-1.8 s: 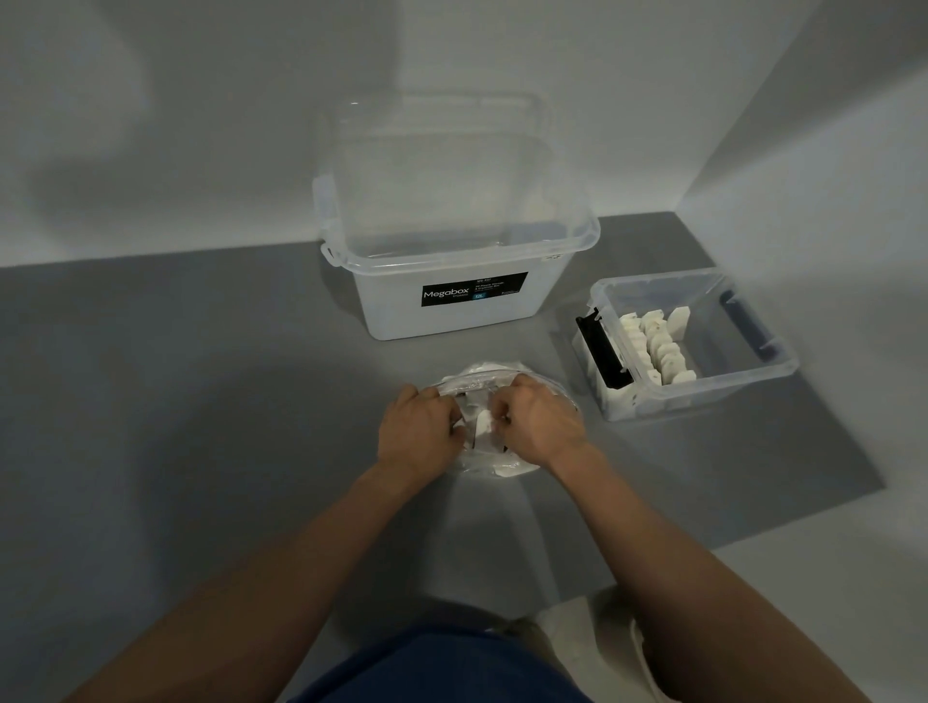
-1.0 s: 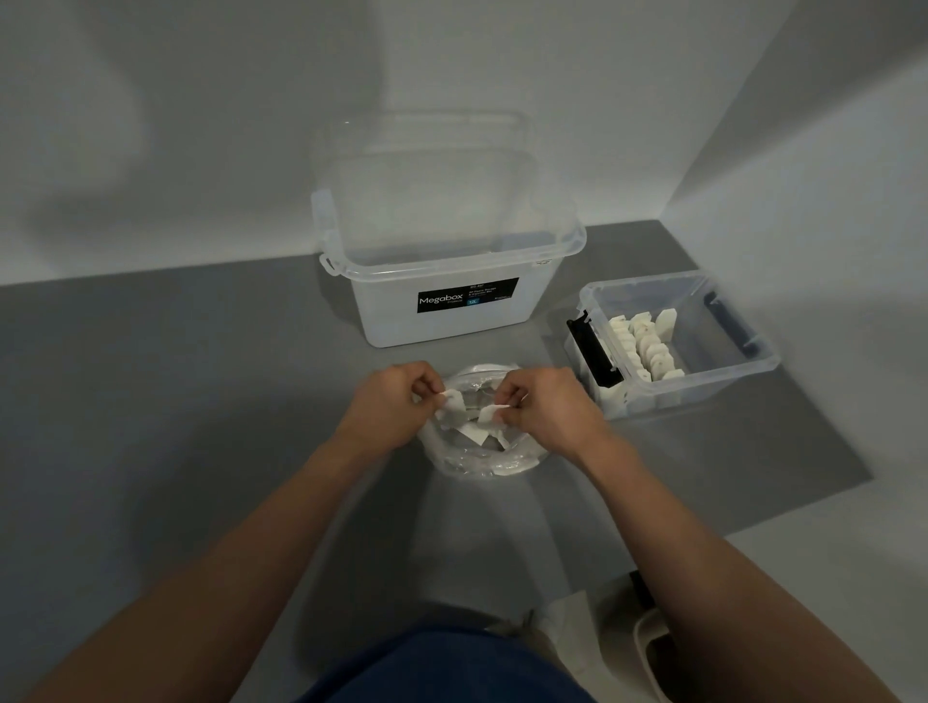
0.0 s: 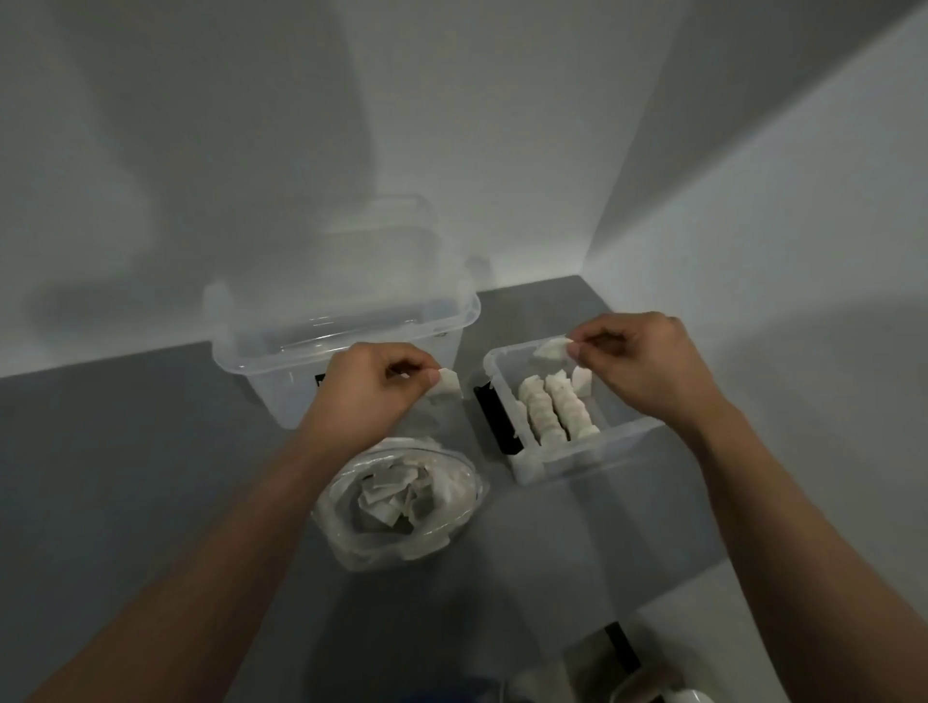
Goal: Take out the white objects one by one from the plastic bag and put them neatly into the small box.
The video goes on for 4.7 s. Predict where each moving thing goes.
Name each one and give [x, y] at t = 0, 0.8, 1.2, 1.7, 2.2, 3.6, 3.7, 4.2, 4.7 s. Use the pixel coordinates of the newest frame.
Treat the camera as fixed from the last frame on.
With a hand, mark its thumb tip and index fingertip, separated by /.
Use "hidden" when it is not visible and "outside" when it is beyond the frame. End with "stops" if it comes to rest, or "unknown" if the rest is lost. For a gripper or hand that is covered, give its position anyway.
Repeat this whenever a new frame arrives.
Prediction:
clear plastic bag: [399, 502] [399, 502] [399, 502] [399, 502] [399, 502] [393, 500] [396, 501] [397, 500] [381, 507]
small white sachet: [552, 349] [589, 378] [588, 377] [596, 375] hidden hidden hidden hidden hidden
small white sachet: [445, 383] [512, 383] [523, 383] [548, 384] [591, 381] [577, 385] stops
left hand: [435, 372]/[440, 371] [512, 367]/[519, 357] [523, 368]/[527, 360] [552, 367]/[554, 362] [596, 372]/[594, 372] [349, 519]/[348, 520] [346, 507]/[339, 512] [365, 488]/[374, 476] [342, 487]/[350, 487]
right hand: [572, 349]/[567, 347] [611, 365]/[605, 369] [612, 361]/[603, 366] [636, 348]/[640, 344] [641, 361]/[634, 352] [422, 492]/[415, 497] [434, 489]/[425, 493] [434, 488]/[419, 486] [416, 493]/[395, 478]

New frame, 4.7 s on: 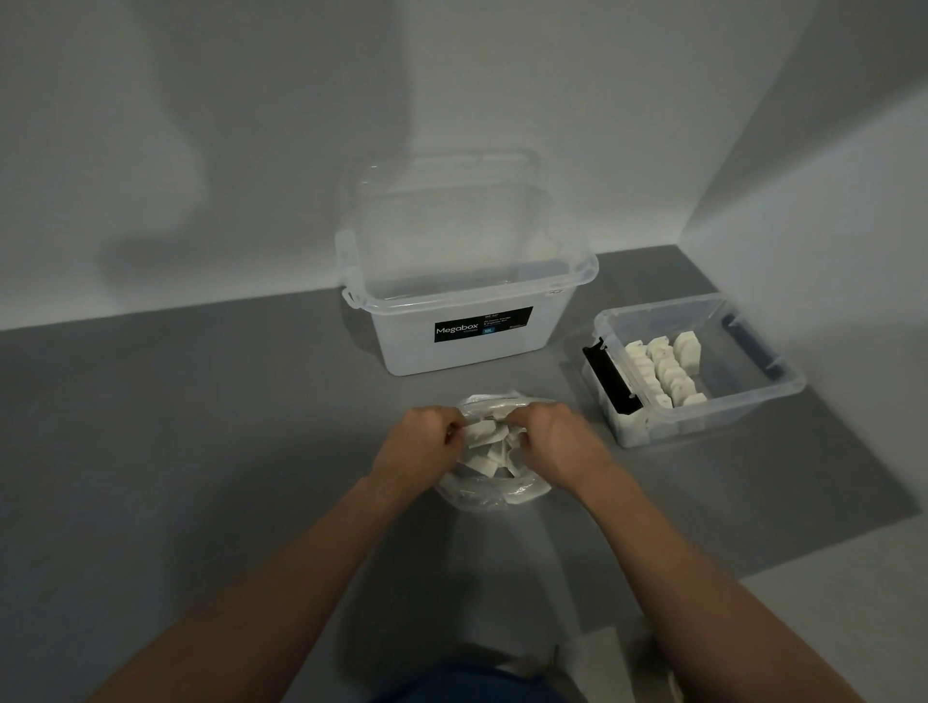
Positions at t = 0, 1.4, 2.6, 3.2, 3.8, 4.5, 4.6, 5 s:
clear plastic bag: [493, 452] [514, 438] stops
small white sachet: [503, 415] [527, 389] [718, 349] [697, 354] [749, 352] hidden hidden hidden
small white sachet: [477, 431] [490, 406] [673, 337] [664, 346] [697, 337] [697, 372] stops
left hand: [459, 430]/[463, 431] [489, 423]/[490, 406] [682, 350]/[685, 346] [685, 351]/[675, 351] [696, 357]/[683, 337] [693, 409]/[629, 332] [693, 408]/[629, 333] [576, 384]/[568, 365]
right hand: [529, 442]/[506, 427] [544, 377]/[533, 367] [744, 323]/[731, 329] [732, 341]/[715, 344] [724, 320]/[710, 316] [720, 353]/[717, 353] [722, 355]/[716, 351] [690, 337]/[684, 326]

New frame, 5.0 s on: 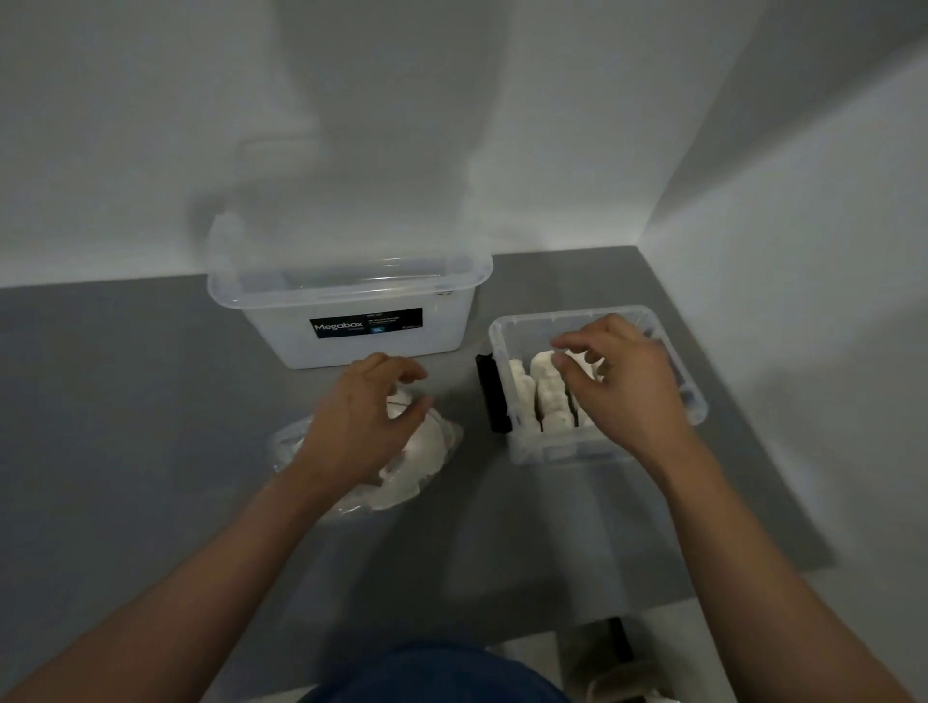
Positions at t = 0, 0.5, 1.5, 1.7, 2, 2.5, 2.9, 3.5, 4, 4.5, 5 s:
clear plastic bag: [389, 461] [367, 445] [361, 459] [349, 462] [358, 456] stops
small white sachet: hidden hidden hidden [360, 448] [349, 428] [333, 422] [404, 369] [644, 353] [620, 393] [645, 398] [645, 398]
small white sachet: hidden hidden hidden [348, 448] [329, 422] [331, 422] [349, 401] [487, 348] [510, 345] [572, 339] [613, 338]
left hand: [428, 399]/[424, 376] [330, 469]/[332, 465] [334, 473]/[339, 460] [323, 448]/[323, 449] [302, 426]/[313, 423] [324, 444]/[332, 420] [343, 428]/[349, 406] [493, 377]/[493, 353] [512, 358]/[514, 347] [589, 344]/[584, 326] [613, 364]/[614, 354]
right hand: [559, 357]/[555, 344] [364, 471]/[357, 469] [373, 456]/[382, 460] [368, 444]/[369, 440] [364, 419]/[357, 401] [328, 415]/[326, 405] [424, 357]/[420, 355] [663, 337]/[652, 341] [635, 367]/[637, 375] [600, 346]/[594, 327] [629, 361]/[632, 324]

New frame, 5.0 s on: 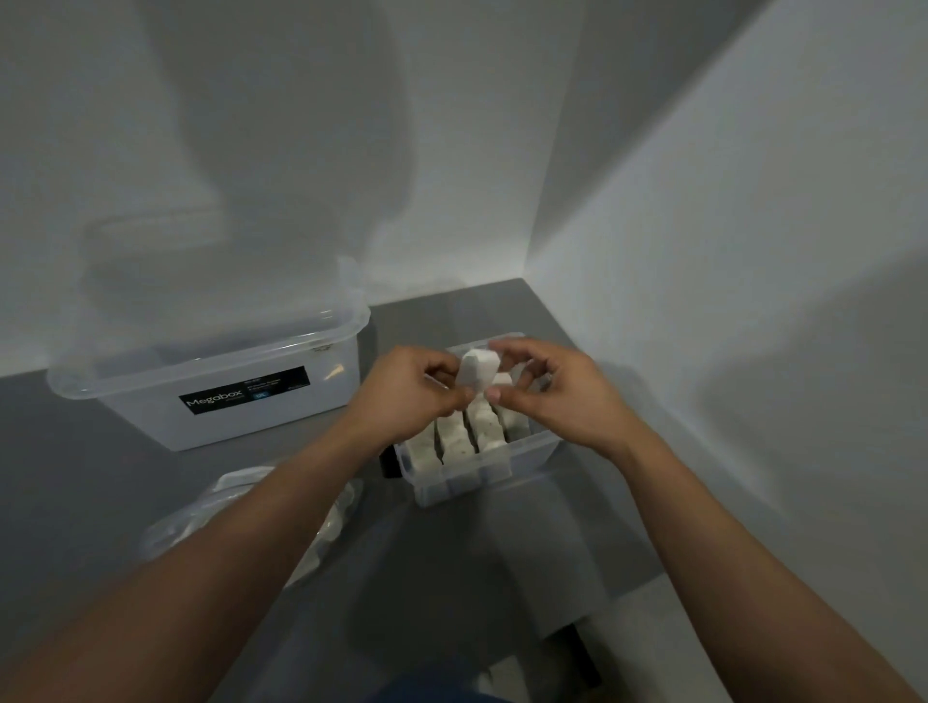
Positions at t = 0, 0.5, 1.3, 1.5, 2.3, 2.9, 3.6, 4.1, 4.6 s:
clear plastic bag: [249, 522] [249, 522] [249, 522] [249, 522] [256, 526] [245, 511] [252, 508] [247, 503] [206, 514]
small white sachet: [477, 368] [503, 370] [517, 420] stops
left hand: [475, 392]/[475, 383] [482, 418]/[470, 385] [452, 466]/[453, 449] [416, 465]/[421, 437] [202, 544]/[210, 520] [198, 529]/[220, 487] [205, 527]/[213, 505] [207, 527]/[200, 500] [144, 503]/[192, 507]
right hand: [487, 387]/[487, 353] [511, 350]/[511, 351] [519, 397]/[517, 394] [513, 373]/[509, 365] [283, 529]/[279, 517] [246, 483]/[255, 461] [261, 494]/[260, 466] [243, 480]/[249, 470] [186, 523]/[170, 504]

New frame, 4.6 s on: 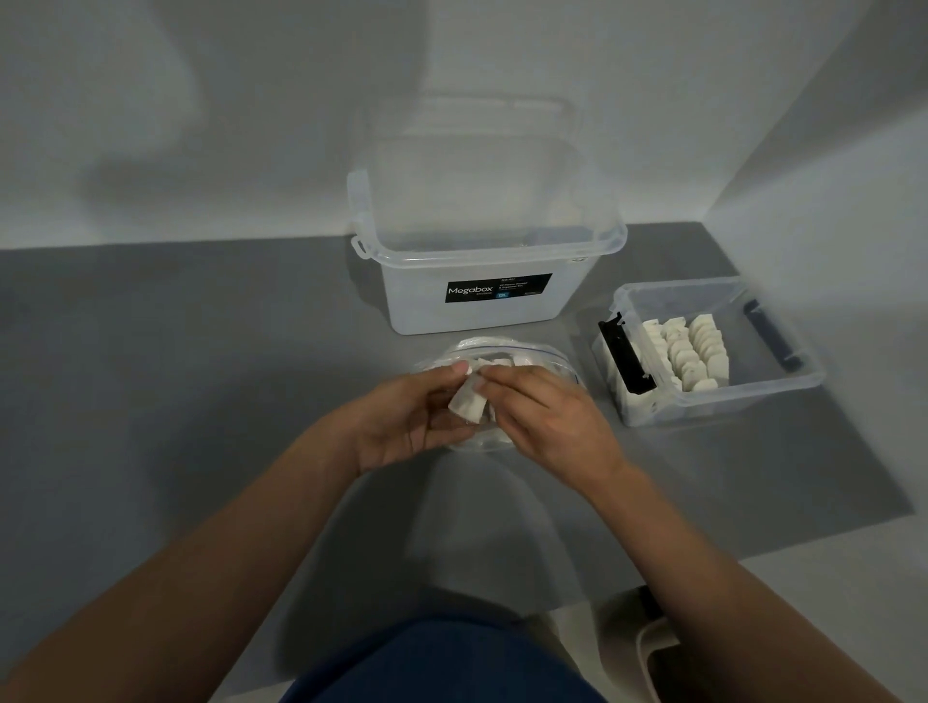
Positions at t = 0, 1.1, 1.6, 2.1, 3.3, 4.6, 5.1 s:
small white sachet: hidden [560, 357] [701, 313] [793, 298] [724, 361] [796, 368] hidden
small white sachet: [470, 397] [519, 371] [598, 340] [664, 338] [670, 326] [780, 323] [737, 368]
small white sachet: hidden hidden hidden hidden hidden [715, 321] [687, 323]
left hand: [468, 372]/[486, 384] [516, 369]/[524, 356] [596, 338]/[611, 325] [663, 334]/[667, 329] [672, 327]/[666, 322] [736, 335]/[729, 328] [707, 340]/[688, 321]
right hand: [495, 396]/[480, 377] [572, 349]/[577, 342] [714, 287]/[710, 287] [816, 291]/[810, 285] [743, 343]/[742, 348] [802, 296]/[789, 298] [755, 352]/[757, 361]

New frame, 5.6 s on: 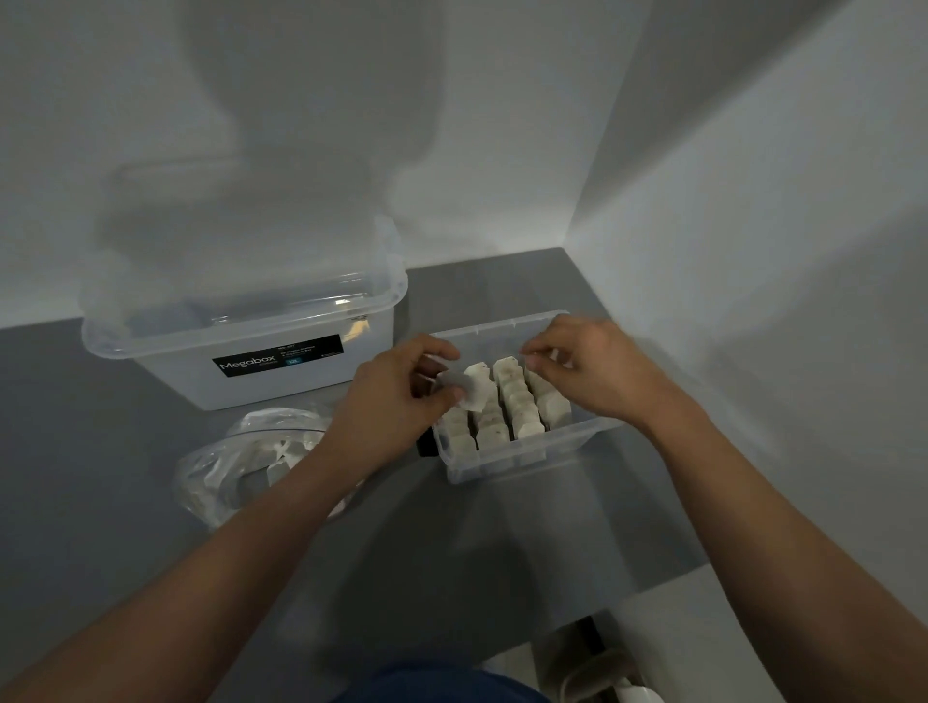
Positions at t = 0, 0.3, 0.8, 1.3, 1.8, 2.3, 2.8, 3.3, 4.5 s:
clear plastic bag: [254, 462] [254, 462] [254, 462] [254, 462] [254, 462] [254, 462] [254, 462] [310, 502] [394, 539]
small white sachet: [470, 387] [493, 360] [524, 377] [539, 363] [565, 410] stops
small white sachet: hidden hidden hidden hidden hidden hidden hidden [338, 490] [393, 514]
left hand: [461, 392]/[459, 359] [510, 371]/[496, 319] [521, 408]/[515, 365] [517, 415]/[506, 380] [487, 451]/[484, 441] [480, 456]/[479, 431] [237, 486]/[226, 479] [277, 506]/[286, 448] [384, 534]/[393, 491]
right hand: [530, 359]/[522, 354] [503, 379]/[498, 380] [540, 374]/[529, 359] [555, 341]/[545, 340] [573, 392]/[570, 402] [565, 381]/[560, 375] [282, 480]/[272, 471] [354, 504]/[356, 479] [407, 506]/[399, 506]

